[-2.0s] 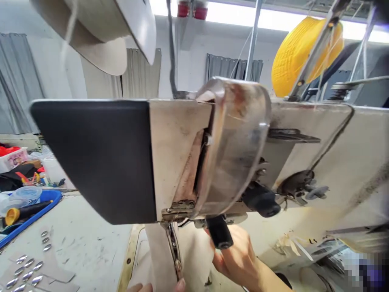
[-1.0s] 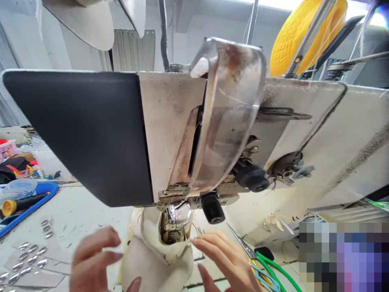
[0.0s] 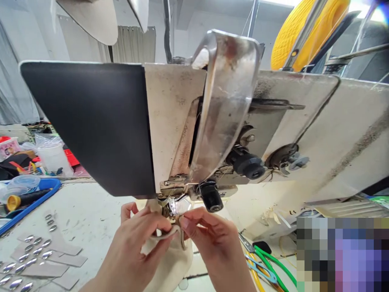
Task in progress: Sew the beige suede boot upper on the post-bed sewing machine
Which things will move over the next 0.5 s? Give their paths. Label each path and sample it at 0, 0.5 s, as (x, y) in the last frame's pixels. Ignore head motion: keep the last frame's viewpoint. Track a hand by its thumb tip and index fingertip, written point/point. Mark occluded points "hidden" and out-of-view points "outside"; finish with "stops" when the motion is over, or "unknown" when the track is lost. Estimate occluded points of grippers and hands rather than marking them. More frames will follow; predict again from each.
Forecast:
left hand: (164, 227)/(168, 235) (162, 227)/(172, 227)
right hand: (179, 217)/(177, 226) (182, 229)/(178, 216)

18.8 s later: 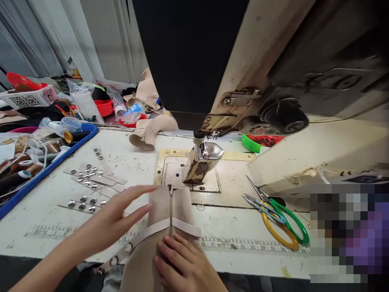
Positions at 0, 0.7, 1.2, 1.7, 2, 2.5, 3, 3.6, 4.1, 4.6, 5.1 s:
beige suede boot upper: (159, 239) (165, 230) (165, 230) (166, 231) (166, 231) (163, 228) (164, 240) (174, 260) (181, 263) (184, 253) (187, 244)
small blue thread snips: (266, 209) (266, 209) (266, 209) (266, 209) (266, 209) (266, 209) (266, 209) (266, 209) (266, 209) (261, 208) (213, 236)
left hand: (154, 205)/(156, 190) (157, 222)/(163, 226) (155, 238)/(164, 232) (158, 243)/(165, 229) (160, 247)/(165, 230) (155, 223)/(165, 217) (165, 191)/(159, 200) (176, 196)/(166, 208) (178, 187)/(167, 196) unknown
right hand: (159, 269)/(156, 259) (177, 223)/(173, 221) (180, 222)/(170, 221) (181, 222)/(171, 222) (181, 225)/(171, 221) (176, 217)/(169, 218) (167, 193)/(169, 189) (176, 199)/(176, 203) (192, 247)/(184, 246) (276, 216)/(271, 205) (206, 236)/(196, 215)

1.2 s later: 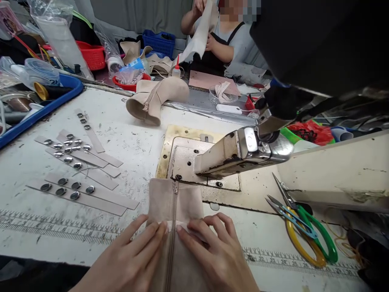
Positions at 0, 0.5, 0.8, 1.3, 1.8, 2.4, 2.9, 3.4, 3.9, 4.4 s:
beige suede boot upper: (173, 239) (174, 239) (173, 239) (172, 241) (171, 253) outside outside outside (209, 277) (203, 270)
small blue thread snips: (292, 217) (292, 217) (292, 217) (292, 217) (292, 217) (292, 217) (292, 217) (289, 216) (238, 257) (214, 243)
left hand: (160, 254)/(169, 237) (163, 256)/(170, 231) (165, 262)/(170, 232) (160, 235)/(173, 221) (175, 189)/(165, 197) (199, 209)/(178, 216) (202, 193)/(179, 197) unknown
right hand: (195, 235)/(179, 227) (195, 234)/(180, 228) (196, 239)/(180, 227) (191, 229)/(179, 225) (176, 188)/(178, 182) (198, 213)/(200, 223) outside (324, 240)/(321, 225) (244, 280)/(229, 242) (224, 259)/(218, 245)

